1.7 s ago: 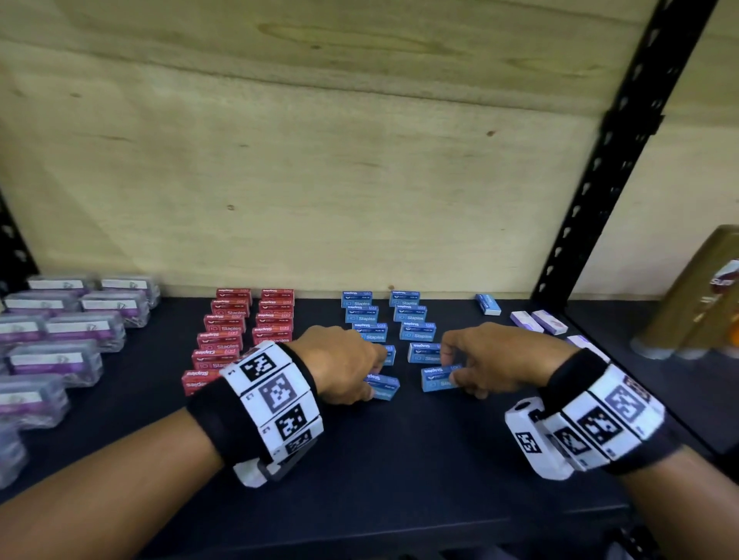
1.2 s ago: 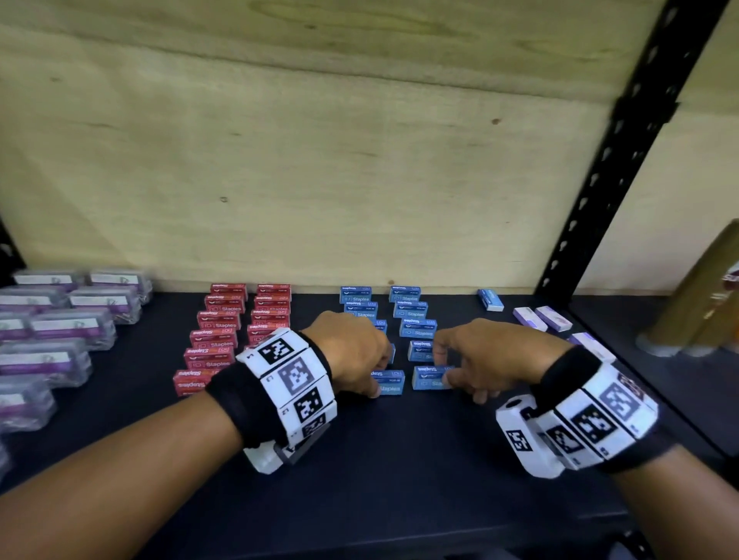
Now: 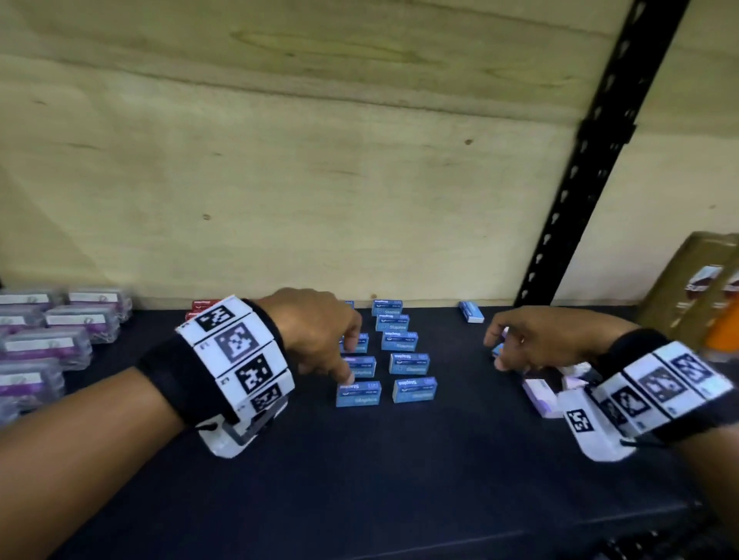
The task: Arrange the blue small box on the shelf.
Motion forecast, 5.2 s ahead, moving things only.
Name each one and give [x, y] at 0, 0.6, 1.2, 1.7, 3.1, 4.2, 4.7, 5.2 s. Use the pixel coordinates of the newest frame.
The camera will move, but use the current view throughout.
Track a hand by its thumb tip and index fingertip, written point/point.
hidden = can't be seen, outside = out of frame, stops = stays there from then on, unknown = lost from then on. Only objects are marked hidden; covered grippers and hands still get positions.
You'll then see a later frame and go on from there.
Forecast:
small blue staples box: [471, 311] [471, 311] [475, 311] [470, 309] [353, 419] [363, 425] [370, 422] [356, 409]
small blue staples box: [499, 349] [508, 360] [503, 361] [503, 360] [433, 414] [431, 419] [428, 415] [415, 405]
left hand: [360, 383]/[353, 350] [451, 301]/[463, 287] [458, 308]/[483, 303] [462, 317]/[468, 299] [363, 424]/[379, 412] [345, 426]/[336, 422] [348, 426]/[342, 419] [348, 420]/[344, 410]
right hand: [494, 367]/[487, 350] [507, 369]/[519, 355] [512, 374]/[521, 359] [511, 372]/[518, 357] [440, 415]/[437, 410] [442, 424]/[441, 412] [437, 420]/[439, 410] [455, 415]/[448, 401]

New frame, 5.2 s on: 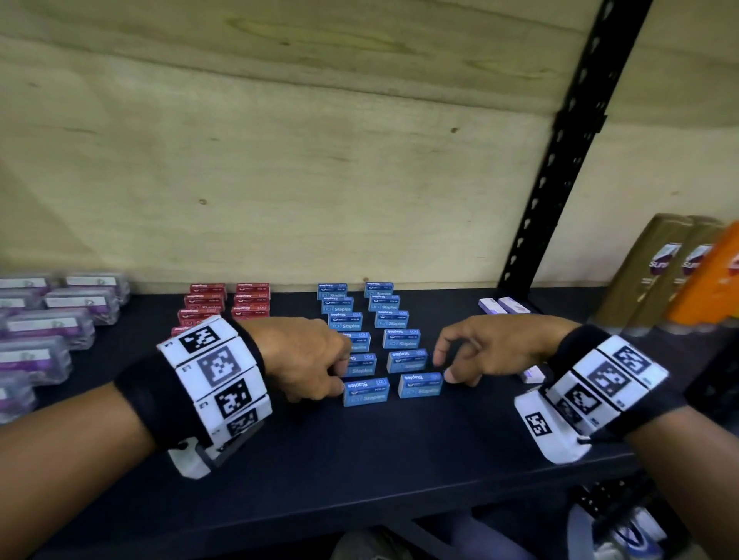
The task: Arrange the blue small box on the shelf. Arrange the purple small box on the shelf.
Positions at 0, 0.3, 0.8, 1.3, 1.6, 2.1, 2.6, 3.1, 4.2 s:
small purple and white box: [492, 306] [492, 306] [492, 306] [492, 306] [495, 307] [483, 304] [454, 293] [451, 297] [443, 292]
small purple and white box: [513, 305] [513, 305] [513, 305] [513, 306] [517, 302] [518, 302] [490, 295] [487, 294] [483, 289]
left hand: [347, 385]/[343, 377] [384, 329]/[380, 325] [458, 295]/[457, 291] [479, 299]/[495, 288] [496, 293]/[505, 288] [477, 300]/[475, 293] [445, 301]/[450, 283] [438, 285]/[465, 297] [434, 295]/[437, 284]
right hand: [444, 379]/[438, 369] [477, 343]/[470, 335] [526, 305]/[519, 293] [519, 311]/[517, 302] [529, 314]/[526, 309] [531, 312]/[527, 302] [496, 298]/[494, 293] [494, 298]/[491, 291] [486, 294]/[485, 288]

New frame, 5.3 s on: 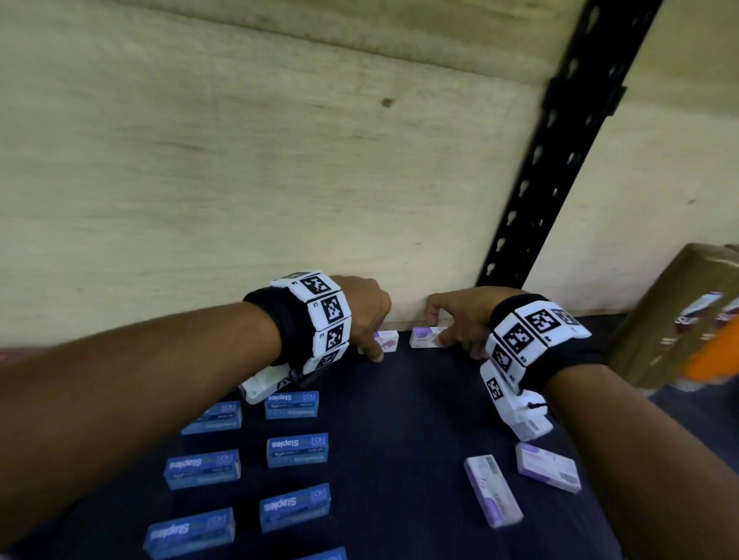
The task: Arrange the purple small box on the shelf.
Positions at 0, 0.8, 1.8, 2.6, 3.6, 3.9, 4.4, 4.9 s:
small purple and white box: [493, 491] [488, 483] [396, 388] [382, 387] [381, 371] [384, 365] hidden hidden
small purple and white box: hidden [528, 418] [465, 365] [461, 369] [445, 365] [444, 364] hidden hidden
small purple and white box: hidden hidden [517, 416] [517, 416] [517, 416] [517, 416] [517, 416] [500, 433]
left hand: [382, 355]/[364, 332] [486, 490]/[522, 463] [395, 382]/[414, 371] [395, 384]/[390, 377] [378, 364]/[377, 365] [384, 359]/[379, 349] [490, 394]/[515, 376] [487, 424]/[491, 405]
right hand: [437, 338]/[434, 322] [505, 409]/[534, 403] [474, 369]/[467, 364] [468, 373]/[464, 360] [450, 364]/[451, 350] [449, 368]/[455, 345] [575, 405]/[576, 399] [572, 442]/[560, 412]

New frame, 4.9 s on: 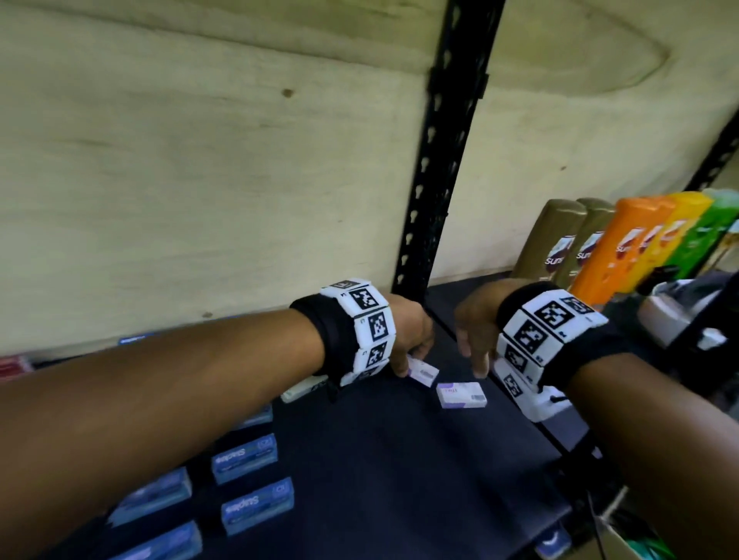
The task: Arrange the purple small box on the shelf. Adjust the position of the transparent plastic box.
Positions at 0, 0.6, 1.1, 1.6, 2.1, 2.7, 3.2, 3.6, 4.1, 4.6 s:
small purple and white box: [421, 372] [341, 380] [340, 368] [341, 364] [343, 364] hidden hidden hidden hidden hidden
small purple and white box: [462, 395] [427, 374] [393, 349] [389, 345] [392, 346] hidden hidden hidden hidden hidden
left hand: [411, 367]/[416, 353] [339, 364]/[329, 362] [335, 349]/[327, 342] [335, 340]/[327, 341] [336, 361]/[323, 336] outside unknown
right hand: [478, 369]/[472, 350] [433, 384]/[441, 382] [402, 341]/[393, 337] [396, 342]/[389, 334] [398, 354]/[394, 318] [90, 372]/[117, 319] outside unknown

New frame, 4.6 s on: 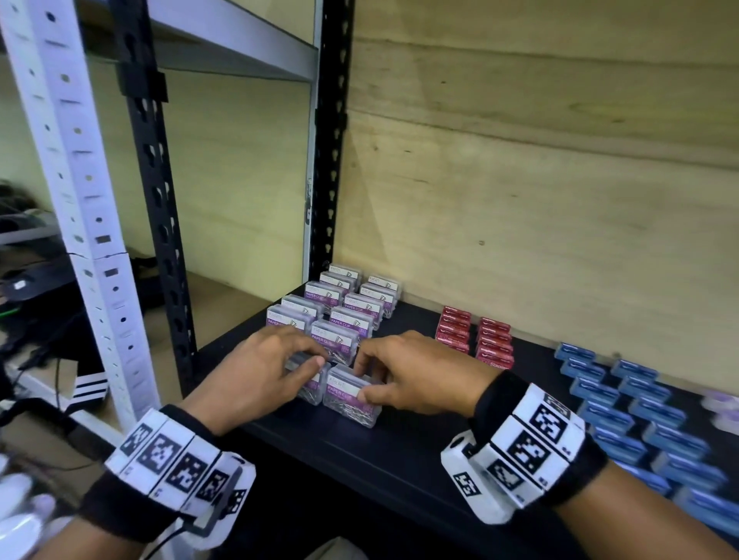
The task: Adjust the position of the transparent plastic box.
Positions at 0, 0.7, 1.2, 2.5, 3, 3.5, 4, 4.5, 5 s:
clear plastic paper clip box: [288, 319] [288, 319] [288, 319] [300, 337] [325, 351] [324, 349] [322, 352] stops
clear plastic paper clip box: [334, 341] [334, 341] [334, 341] [344, 349] [364, 370] [368, 371] [363, 369] [361, 368] [368, 370]
left hand: [324, 359]/[327, 357] [320, 357]/[321, 349] [326, 356]/[318, 357] [310, 322]/[308, 323] [331, 342]/[328, 345] [297, 384]/[338, 335] [311, 390]/[342, 344] [307, 390]/[337, 346] [329, 306]/[331, 290]
right hand: [353, 395]/[353, 373] [345, 395]/[347, 373] [349, 396]/[351, 374] [344, 349]/[341, 337] [365, 371]/[362, 359] [371, 391]/[363, 342] [358, 413]/[362, 362] [354, 411]/[364, 375] [347, 321]/[359, 303]

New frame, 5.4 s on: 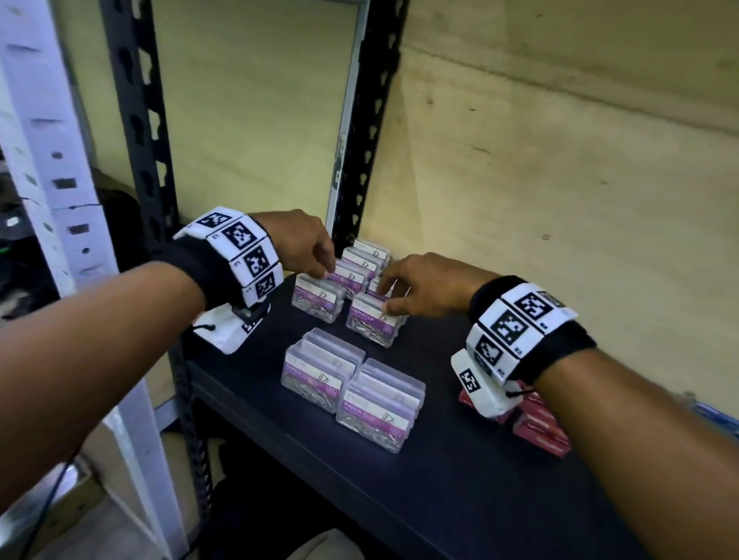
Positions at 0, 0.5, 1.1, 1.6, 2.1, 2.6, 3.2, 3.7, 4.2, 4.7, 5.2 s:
clear plastic paper clip box: [318, 297] [331, 317] [347, 335] stops
clear plastic paper clip box: [373, 320] [382, 339] [399, 363] stops
clear plastic paper clip box: [346, 279] [346, 279] [346, 279] [346, 279] [346, 279] [351, 283] [356, 317] [357, 324] stops
clear plastic paper clip box: [390, 298] [390, 298] [390, 298] [390, 298] [390, 298] [391, 303] [403, 340] [406, 351] stops
clear plastic paper clip box: [359, 262] [359, 262] [359, 262] [359, 262] [359, 262] [359, 262] [359, 262] [359, 262] [359, 262] [361, 269] [366, 282]
clear plastic paper clip box: [408, 284] [408, 284] [408, 284] [408, 284] [408, 284] [408, 284] [408, 284] [408, 284] [408, 284] [405, 289] [407, 302]
left hand: [328, 275]/[334, 272] [341, 302]/[348, 299] [352, 328]/[361, 326] [348, 332]/[360, 331] [355, 262]/[360, 256] [350, 271]/[359, 269] [357, 302]/[371, 303] [362, 320]/[371, 320] [379, 279]/[376, 275] [366, 248]/[369, 251] [369, 260]/[377, 268]
right hand: [381, 310]/[379, 296] [388, 336]/[383, 320] [404, 370]/[396, 353] [407, 370]/[395, 358] [404, 287]/[403, 273] [396, 299]/[391, 285] [407, 344]/[400, 325] [411, 358]/[402, 339] [405, 309]/[407, 300] [417, 280]/[419, 271] [413, 296]/[411, 283]

